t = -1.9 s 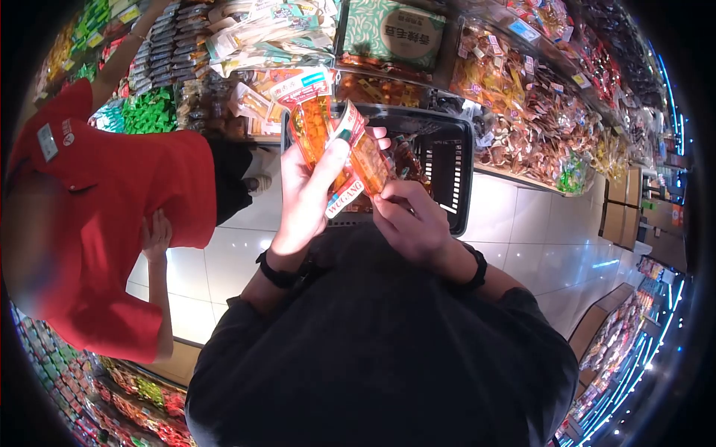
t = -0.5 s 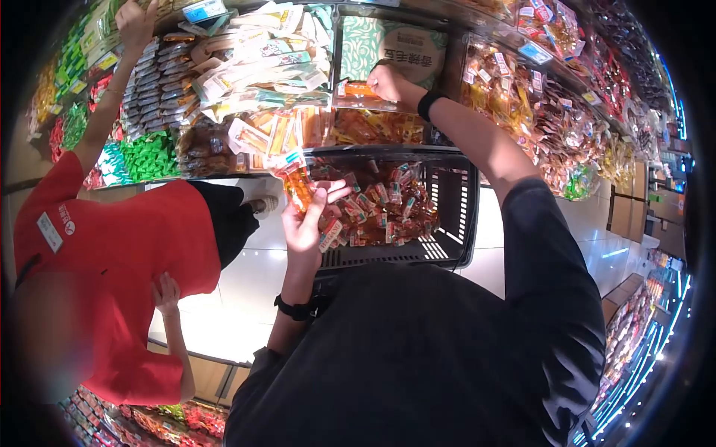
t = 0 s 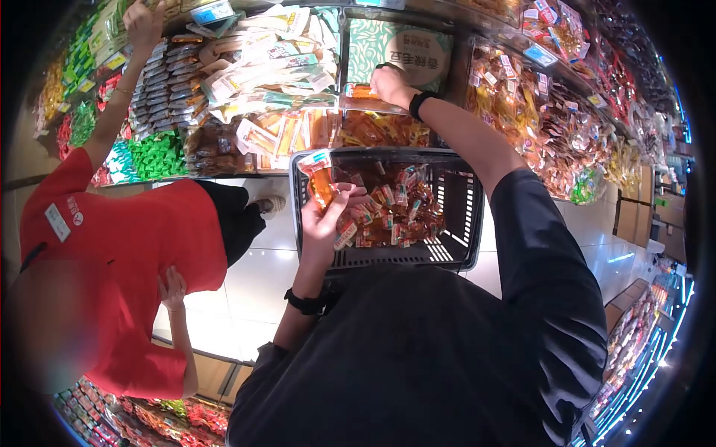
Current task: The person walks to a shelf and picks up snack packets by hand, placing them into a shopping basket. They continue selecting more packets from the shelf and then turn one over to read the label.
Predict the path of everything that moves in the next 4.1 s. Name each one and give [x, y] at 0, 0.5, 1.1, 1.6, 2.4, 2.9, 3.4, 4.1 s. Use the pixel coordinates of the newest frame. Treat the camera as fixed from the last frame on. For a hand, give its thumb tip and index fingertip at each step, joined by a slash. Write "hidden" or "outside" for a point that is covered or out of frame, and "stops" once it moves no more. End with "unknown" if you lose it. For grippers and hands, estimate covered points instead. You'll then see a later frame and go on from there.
orange snack packet: [323, 188] [327, 188] [344, 201] [399, 259] [421, 290] [410, 184] [411, 95] [421, 108]
left hand: [341, 192]/[349, 186] [347, 192]/[354, 186] [334, 187]/[370, 185] [379, 242]/[416, 244] [408, 291]/[392, 282] [373, 203]/[387, 208] [342, 208]/[350, 210] [360, 222]/[357, 208]
right hand: [376, 84]/[374, 87] [361, 102]/[350, 98] [370, 97]/[362, 93] [431, 241]/[419, 217] [455, 278]/[439, 267] [419, 166]/[409, 149] [411, 98]/[411, 92] [416, 216]/[419, 206]

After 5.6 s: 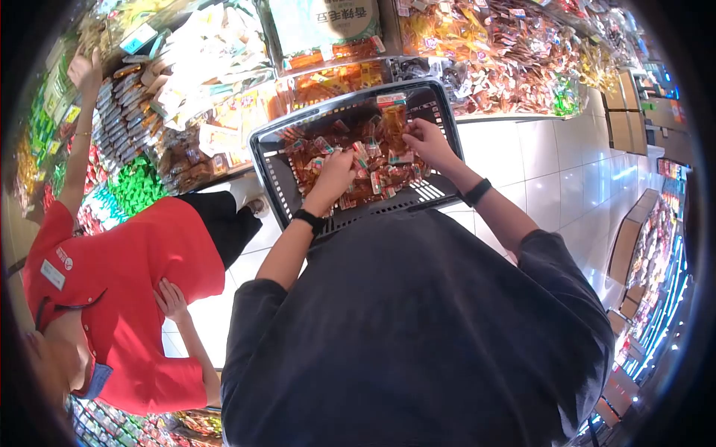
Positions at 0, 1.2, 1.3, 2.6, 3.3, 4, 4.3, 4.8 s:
orange snack packet: [395, 127] [359, 175] [358, 171] [359, 202] [391, 195] [392, 202] [380, 232] [364, 215]
orange snack packet: [356, 163] [295, 158] [298, 165] [296, 200] [327, 244] [329, 258] [338, 210] [318, 208]
left hand: [355, 169]/[355, 162] [340, 145]/[332, 147] [347, 155]/[340, 161] [281, 171]/[319, 196] [384, 232]/[355, 236] [382, 239]/[359, 246] [359, 219]/[374, 207] [356, 210]/[380, 185]
right hand: [403, 137]/[405, 134] [379, 227]/[375, 213] [379, 220]/[377, 205] [414, 178]/[412, 176] [413, 164]/[424, 163] [414, 170]/[422, 169] [403, 169]/[396, 157] [404, 101]/[369, 133]

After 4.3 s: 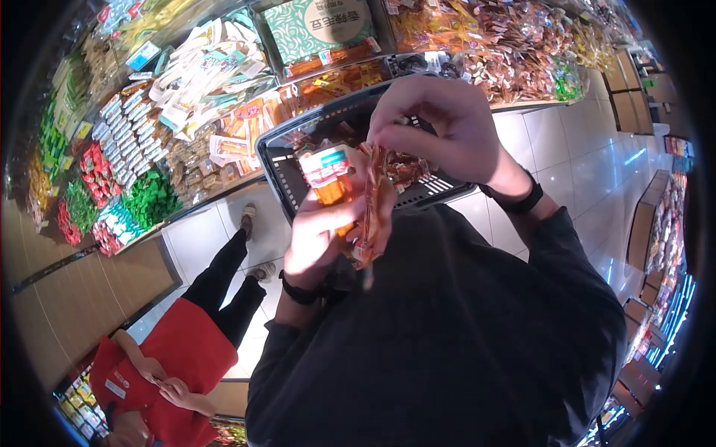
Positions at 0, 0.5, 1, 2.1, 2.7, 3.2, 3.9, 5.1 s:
orange snack packet: [371, 201] [358, 191] [350, 164] [296, 65] [291, 61] [291, 61] [311, 53] [320, 61]
orange snack packet: [335, 190] [316, 191] [318, 170] [310, 174] [310, 149] [317, 157] [341, 37] [342, 53]
left hand: [353, 195]/[371, 186] [353, 190]/[376, 165] [345, 157]/[352, 144] [285, 137]/[320, 128] [287, 129]/[312, 109] [305, 139]/[300, 131] [305, 74]/[298, 59] [332, 65]/[316, 56]
right hand: [391, 142]/[383, 130] [386, 79]/[358, 115] [361, 159]/[356, 153] [300, 60]/[292, 53] [330, 157]/[328, 156] [325, 154]/[333, 148] [339, 35]/[339, 36] [356, 55]/[351, 47]

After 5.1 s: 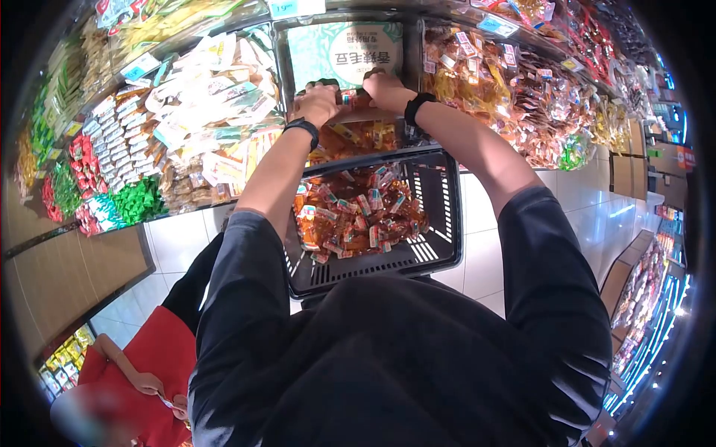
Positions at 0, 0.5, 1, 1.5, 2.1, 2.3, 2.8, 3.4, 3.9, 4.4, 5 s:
orange snack packet: [336, 99] [338, 101] [331, 104] [319, 104] stops
orange snack packet: hidden hidden hidden hidden [323, 225] [322, 227] [286, 253] [299, 258] [266, 278] [265, 270] [235, 318]
orange snack packet: hidden hidden hidden hidden hidden hidden [331, 218] [323, 256] [273, 274] [276, 263] [244, 312]
orange snack packet: hidden hidden hidden hidden hidden hidden hidden hidden [335, 208] [337, 252] [339, 315]
left hand: [348, 109]/[333, 91] [351, 108]/[332, 92] [337, 105]/[329, 95] [322, 255]/[321, 249] [321, 235]/[311, 215] [324, 228]/[314, 215] [290, 252]/[295, 241] [305, 253]/[317, 241] [280, 275]/[282, 264] [298, 276]/[290, 256] [291, 334]/[251, 291]
right hand: [376, 103]/[372, 92] [374, 94]/[372, 92] [383, 82]/[381, 71] [373, 207]/[385, 194] [346, 221]/[356, 200] [346, 221]/[355, 208] [329, 215]/[338, 209] [330, 233]/[337, 233] [330, 212]/[340, 208] [379, 247]/[380, 253] [406, 302]/[403, 307]

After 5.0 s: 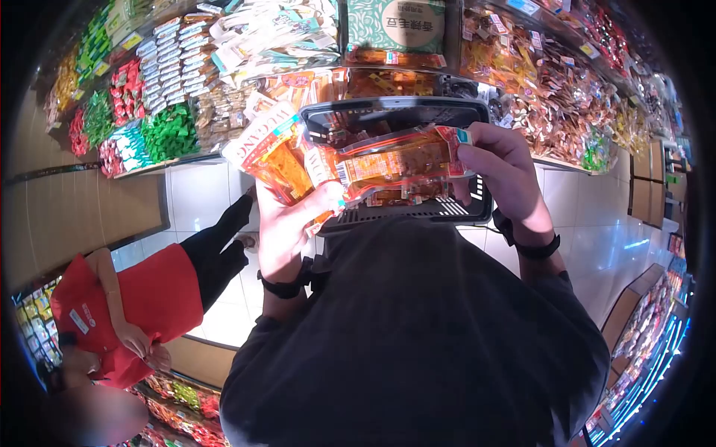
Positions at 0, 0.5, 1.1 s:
orange snack packet: [274, 164] [291, 206] [331, 186]
orange snack packet: [286, 159] [303, 202] [341, 183]
orange snack packet: [394, 163] [416, 187] [418, 154]
left hand: [334, 191]/[299, 142] [345, 243]/[324, 203] [371, 189]/[348, 156]
right hand: [464, 148]/[458, 162] [481, 135]/[466, 158] [454, 125]/[453, 155]

